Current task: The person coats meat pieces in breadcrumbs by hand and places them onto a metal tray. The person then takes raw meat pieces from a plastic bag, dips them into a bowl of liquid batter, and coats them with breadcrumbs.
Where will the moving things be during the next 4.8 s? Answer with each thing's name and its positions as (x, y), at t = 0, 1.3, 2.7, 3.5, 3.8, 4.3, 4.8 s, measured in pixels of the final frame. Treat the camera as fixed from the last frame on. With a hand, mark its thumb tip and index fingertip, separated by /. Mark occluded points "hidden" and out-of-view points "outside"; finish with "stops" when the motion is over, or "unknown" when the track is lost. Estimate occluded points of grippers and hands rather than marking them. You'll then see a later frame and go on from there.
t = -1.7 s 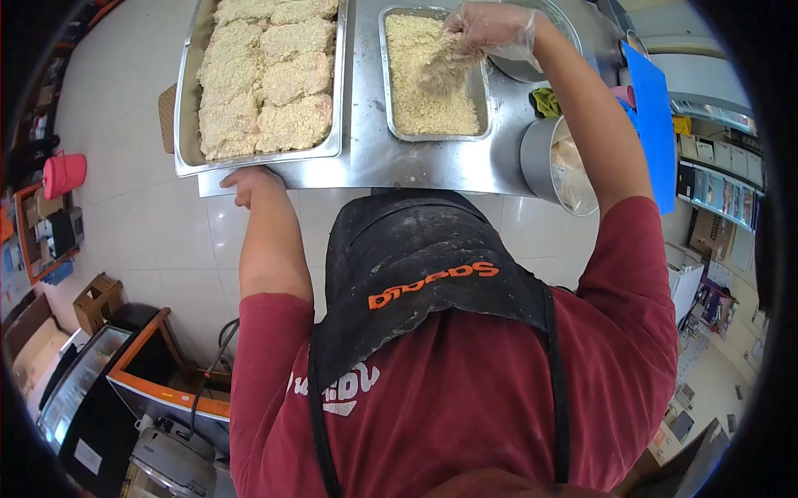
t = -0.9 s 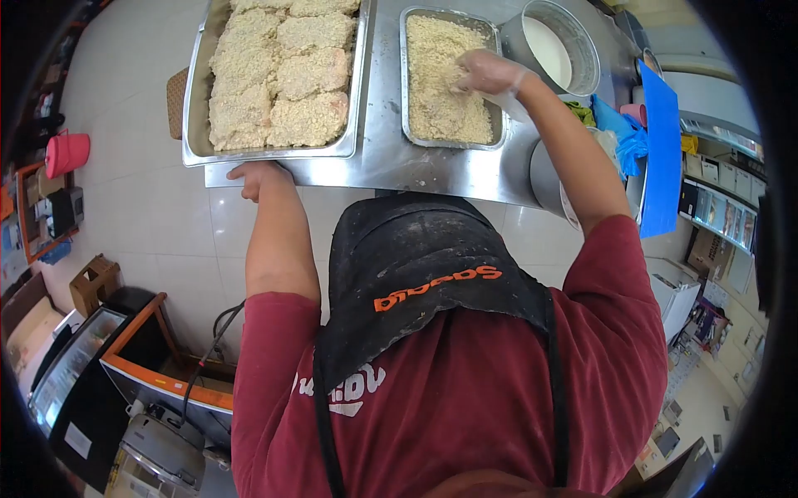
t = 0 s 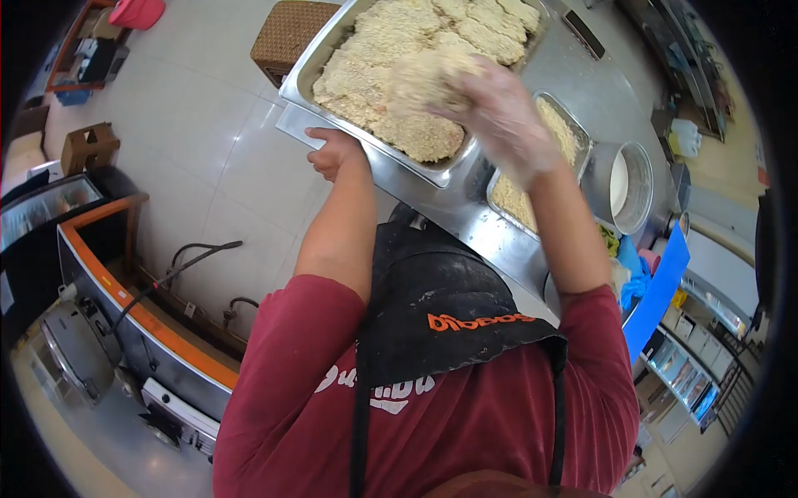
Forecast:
breaded meat cutlet: (430, 82) (338, 85) hidden (384, 113) stops
clear plastic meat bag: (622, 283) (622, 283) (622, 283) (605, 309) (595, 293) (602, 287) (584, 278)
left hand: (307, 132)/(324, 155) (308, 131)/(324, 154) (678, 419)/(691, 352) (615, 315)/(605, 299) (531, 288)/(514, 290) (597, 321)/(591, 308) (560, 297)/(556, 286)
right hand: (457, 73)/(445, 62) (351, 107)/(326, 82) (609, 324)/(610, 320) (610, 325)/(616, 322) (579, 321)/(576, 316) (568, 318)/(564, 302) (601, 300)/(602, 294)

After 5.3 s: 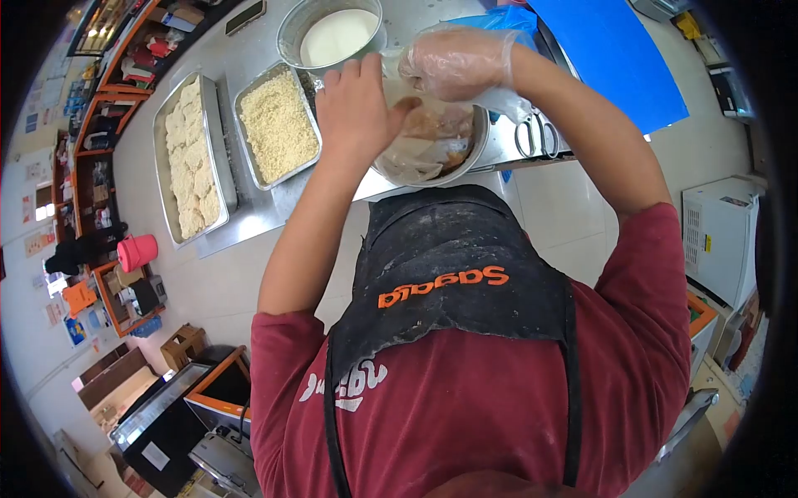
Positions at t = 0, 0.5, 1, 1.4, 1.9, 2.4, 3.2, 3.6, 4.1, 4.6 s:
clear plastic meat bag: (418, 122) (416, 110) (410, 115) (420, 107) (412, 109) (418, 142) (407, 112) (408, 133) (412, 109) (414, 108)
left hand: (409, 97)/(379, 96) (366, 88)/(364, 100) (367, 75)/(368, 81) (369, 66)/(364, 77) (383, 63)/(373, 68) (402, 57)/(402, 55) (361, 26)/(361, 33) (414, 12)/(393, 38) (351, 90)/(326, 93) (369, 319)/(366, 334)
right hand: (434, 87)/(431, 79) (456, 73)/(449, 58) (424, 89)/(423, 80) (454, 93)/(453, 89) (416, 85)/(428, 76) (403, 104)/(404, 95) (413, 141)/(423, 137) (418, 113)/(413, 103) (422, 88)/(418, 76) (426, 90)/(423, 71)

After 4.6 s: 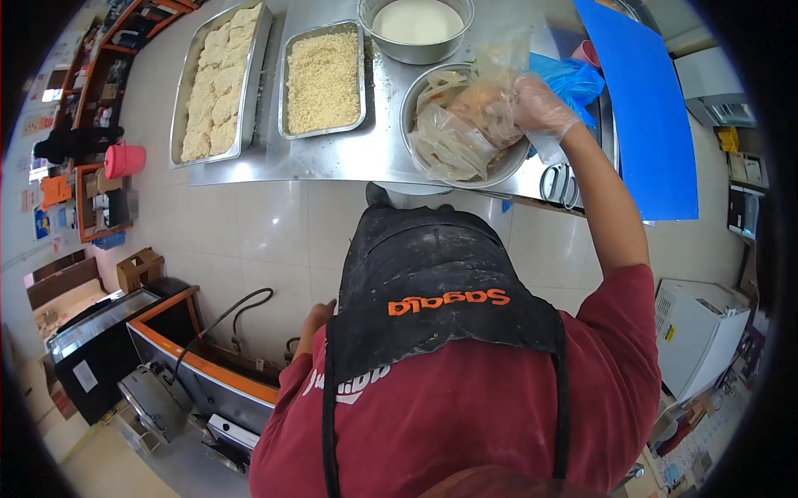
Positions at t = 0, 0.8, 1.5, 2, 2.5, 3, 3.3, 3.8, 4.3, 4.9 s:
chicken fillet piece: hidden (519, 90) (502, 91) (509, 111) (496, 114) (469, 109) (478, 118) (468, 114) (476, 116) (492, 110)
left hand: (338, 299)/(330, 312) (327, 248)/(326, 263) (316, 247)/(319, 259) (300, 229)/(303, 241) (301, 243)/(304, 246) (295, 244)/(300, 236) (296, 255)/(299, 248) (295, 257)/(298, 250) (294, 258)/(298, 253) (285, 179)/(291, 193)
right hand: (491, 107)/(493, 88) (512, 73)/(519, 67) (514, 71)/(501, 80) (500, 85)/(508, 98) (496, 113)/(504, 111) (449, 122)/(452, 98) (472, 101)/(472, 88) (457, 113)/(475, 100) (476, 114)/(491, 106) (516, 91)/(510, 97)

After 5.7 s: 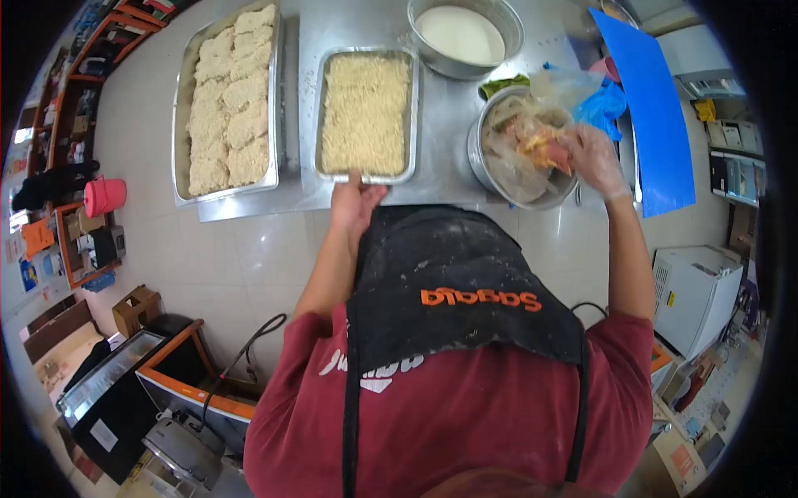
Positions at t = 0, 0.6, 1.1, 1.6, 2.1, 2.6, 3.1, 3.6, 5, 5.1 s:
chicken fillet piece: (549, 148) (555, 67) (454, 32) (465, 27) (466, 48) (468, 13) (479, 12) (463, 5) (347, 106) (341, 110)
small metal breadcrumb tray: (367, 116) (359, 91) stops
left hand: (354, 168)/(359, 165) (336, 172)/(352, 183) (303, 236)/(312, 249) (336, 311)/(330, 318) (317, 287)/(323, 302) (317, 305)/(319, 317) (307, 299)/(311, 311) (304, 284)/(312, 295) stops
right hand: (564, 138)/(567, 141) (561, 26)/(570, 48) (471, 32)/(484, 31) (469, 9)/(479, 16) (467, 45)/(470, 42) outside outside outside (339, 123)/(358, 90) (333, 115)/(349, 76)

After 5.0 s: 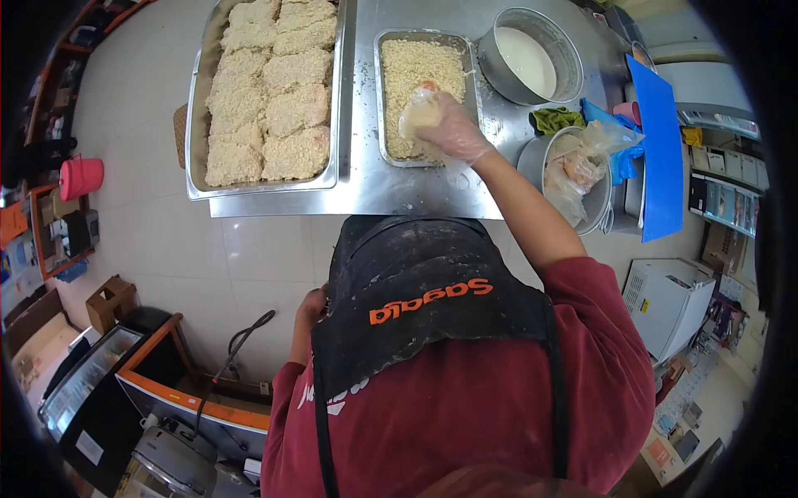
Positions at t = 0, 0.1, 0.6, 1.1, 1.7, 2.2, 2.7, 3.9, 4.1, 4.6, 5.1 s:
chicken fillet piece: (421, 112) (415, 115) (421, 113) (421, 113) (429, 113) (428, 107) (428, 103) (420, 96) stops
left hand: (324, 286)/(335, 295) (324, 288)/(335, 299) (340, 319)/(349, 326) (336, 309)/(343, 313) (341, 319)/(345, 319) (334, 304)/(337, 302) (345, 318)/(347, 312) (340, 306)/(341, 299) stops
right hand: (418, 130)/(435, 98) (412, 120)/(428, 81) (406, 79)/(400, 53) (459, 100)/(433, 70) (424, 143)/(429, 106) (422, 95)/(430, 69) (431, 102)/(437, 84) (407, 135)/(437, 113) (416, 114)/(436, 96) (406, 132)/(440, 107) (416, 102)/(430, 87)

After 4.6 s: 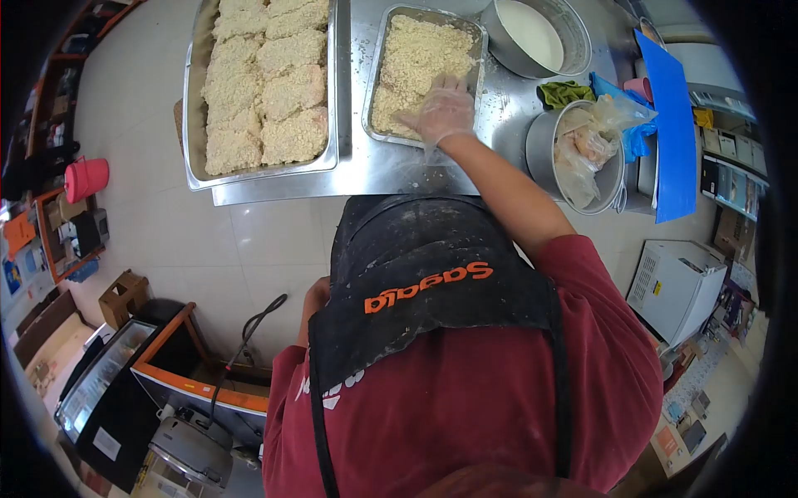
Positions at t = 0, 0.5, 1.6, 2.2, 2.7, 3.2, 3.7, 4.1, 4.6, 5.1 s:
left hand: (350, 296)/(350, 285) (347, 292)/(347, 284) (348, 291)/(348, 284) (344, 287)/(345, 282) (346, 291)/(348, 288) (341, 287)/(344, 285) (344, 288)/(348, 288) (346, 290)/(350, 292) (345, 263)/(352, 272) (267, 222)/(283, 220)
right hand: (408, 108)/(442, 82) (416, 77)/(430, 61) (409, 96)/(450, 90) (418, 96)/(426, 72) (416, 95)/(418, 65) (397, 72)/(429, 40) (421, 75)/(425, 71) (453, 51)/(443, 36) (435, 79)/(450, 71) (441, 63)/(443, 53)

